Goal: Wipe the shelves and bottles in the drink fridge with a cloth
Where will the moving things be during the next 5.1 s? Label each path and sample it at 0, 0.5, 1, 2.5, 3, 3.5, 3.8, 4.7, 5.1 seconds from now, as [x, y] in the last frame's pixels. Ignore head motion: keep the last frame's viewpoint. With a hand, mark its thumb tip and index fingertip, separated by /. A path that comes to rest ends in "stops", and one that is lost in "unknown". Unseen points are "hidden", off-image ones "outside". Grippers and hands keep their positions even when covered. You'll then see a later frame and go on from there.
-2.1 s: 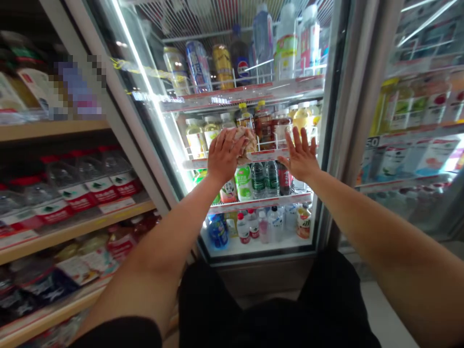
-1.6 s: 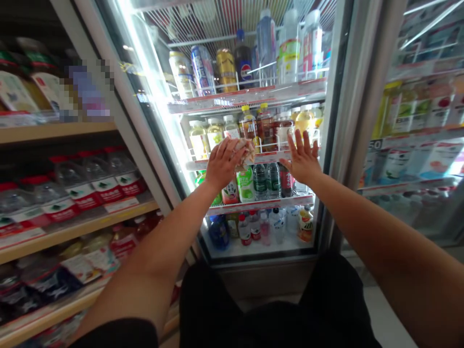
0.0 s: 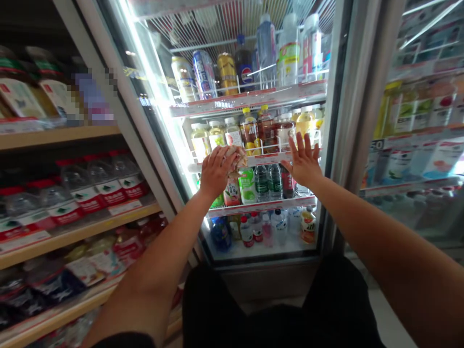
patterned beige cloth: [234, 159] [235, 159] [235, 160] [234, 163] [237, 162] [246, 162] [252, 157] [258, 160] [265, 162]
left hand: [230, 165]/[235, 153] [231, 167]/[236, 154] [233, 167]/[237, 155] [232, 169]/[236, 156] [233, 168]/[236, 156] [242, 169]/[246, 157] [248, 168]/[251, 154] [240, 173]/[243, 159] [241, 174]/[243, 160]
right hand: [282, 161]/[291, 137] [282, 162]/[291, 137] [282, 161]/[291, 137] [282, 162]/[291, 138] [283, 162]/[292, 138] [283, 162]/[291, 138] [277, 162]/[279, 138] [268, 159]/[259, 157] [270, 165]/[258, 158]

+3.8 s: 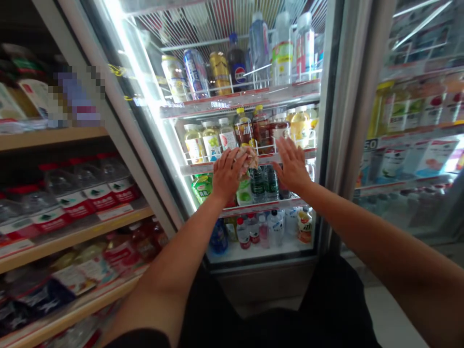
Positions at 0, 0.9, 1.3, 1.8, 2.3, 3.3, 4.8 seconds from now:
patterned beige cloth: [246, 158] [253, 161] [260, 163] [259, 170] [265, 162] [269, 172] [255, 159]
left hand: [243, 169]/[246, 155] [235, 175]/[237, 160] stops
right hand: [272, 163]/[274, 138] [263, 160]/[254, 158] [266, 166]/[253, 159] [265, 172]/[255, 167] [273, 164]/[262, 158] [275, 175]/[266, 169] [264, 160]/[252, 150]

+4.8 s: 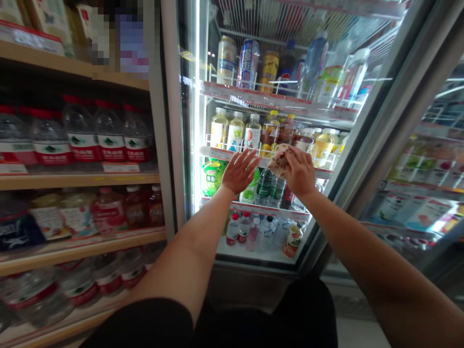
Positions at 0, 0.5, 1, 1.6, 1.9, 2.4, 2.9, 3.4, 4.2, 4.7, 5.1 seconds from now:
patterned beige cloth: [280, 161] [268, 165] [269, 158] [266, 163] [267, 159] [264, 159] [276, 158] [281, 166] [290, 172] [301, 172] [309, 176]
left hand: [253, 172]/[260, 159] [253, 172]/[260, 159] [253, 171]/[260, 159] [251, 169]/[249, 151] stops
right hand: [288, 166]/[279, 152] [275, 169]/[267, 160] [276, 163]/[268, 152] [273, 166]/[265, 156] [274, 164]/[267, 153] [272, 162]/[265, 151] [284, 164]/[275, 149] [289, 169]/[280, 159] [297, 176]/[290, 167] [308, 175]/[301, 166] [315, 179]/[309, 170]

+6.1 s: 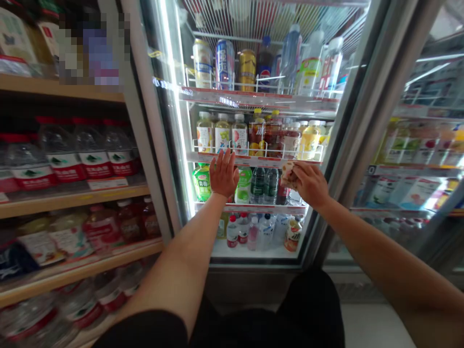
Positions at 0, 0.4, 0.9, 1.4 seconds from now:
patterned beige cloth: [289, 174] [286, 174] [281, 176] [280, 176]
right hand: [297, 176]/[290, 170] [293, 177]/[285, 169] [287, 180]/[281, 170] [286, 180]/[280, 172]

